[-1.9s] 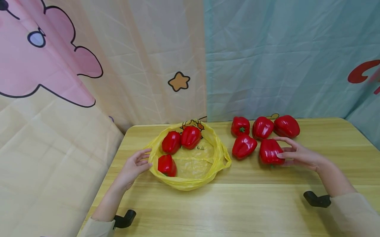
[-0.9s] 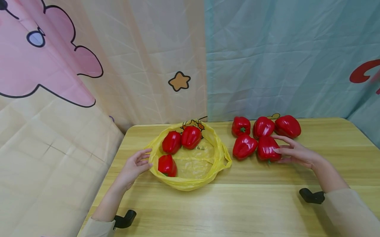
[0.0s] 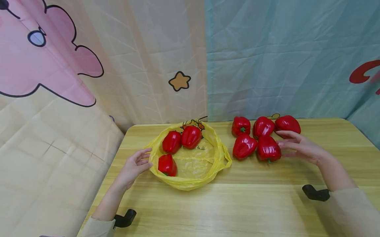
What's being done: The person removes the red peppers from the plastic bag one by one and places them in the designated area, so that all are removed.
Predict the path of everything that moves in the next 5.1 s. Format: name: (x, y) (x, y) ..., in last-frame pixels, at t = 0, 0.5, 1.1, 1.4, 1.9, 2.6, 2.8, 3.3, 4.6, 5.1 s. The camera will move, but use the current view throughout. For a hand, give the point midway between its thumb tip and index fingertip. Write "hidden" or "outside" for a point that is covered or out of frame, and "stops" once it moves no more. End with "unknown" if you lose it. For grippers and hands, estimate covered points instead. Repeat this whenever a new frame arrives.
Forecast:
right hand: (279, 139) (279, 133) (263, 135) (252, 136) (233, 138) (206, 145) (200, 147) (186, 154) (168, 161) (167, 160)

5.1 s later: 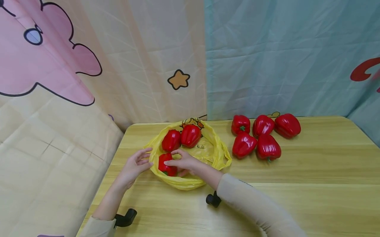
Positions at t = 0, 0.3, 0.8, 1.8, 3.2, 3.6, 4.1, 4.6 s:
red bell pepper: (167, 165) (168, 164) (167, 165) (169, 164) (175, 156) (178, 152) (184, 148) (192, 143)
right hand: (166, 159) (166, 159) (166, 160) (169, 158) (178, 149) (182, 145) (189, 141) (198, 137)

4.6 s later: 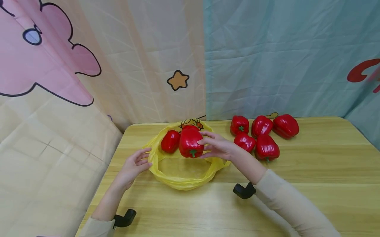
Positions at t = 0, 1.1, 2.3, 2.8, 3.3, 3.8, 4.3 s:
red bell pepper: (191, 144) (212, 135) (249, 131) (260, 133) (269, 136) (277, 138) (284, 139)
right hand: (197, 137) (217, 131) (258, 126) (269, 130) (278, 133) (287, 135) (295, 137)

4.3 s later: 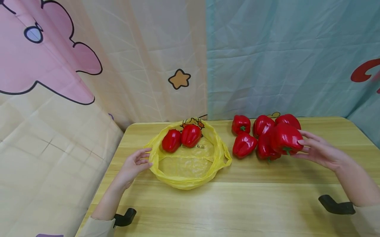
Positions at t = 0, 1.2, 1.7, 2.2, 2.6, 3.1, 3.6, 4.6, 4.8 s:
red bell pepper: (287, 140) hidden (295, 147) stops

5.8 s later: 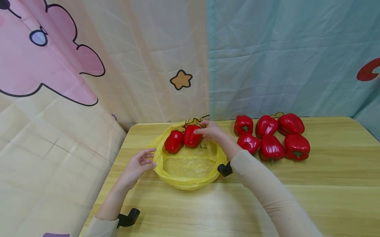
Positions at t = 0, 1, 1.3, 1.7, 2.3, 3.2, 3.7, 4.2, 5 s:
red bell pepper: (193, 136) (192, 138) (191, 141) (190, 142) (189, 143) (187, 141) (187, 139) (191, 139) (198, 138)
right hand: (196, 128) (193, 132) (191, 136) (191, 137) (189, 138) (188, 135) (188, 132) (192, 132) (199, 131)

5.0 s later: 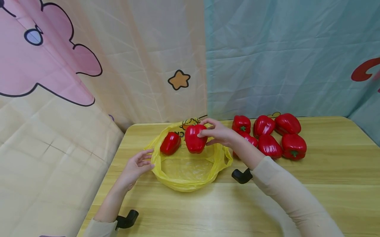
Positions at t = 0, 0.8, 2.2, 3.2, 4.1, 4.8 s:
red bell pepper: (196, 138) (207, 136) (236, 149) (246, 164) (246, 173) (246, 174)
right hand: (198, 131) (210, 128) (240, 139) (250, 157) (250, 165) (250, 165)

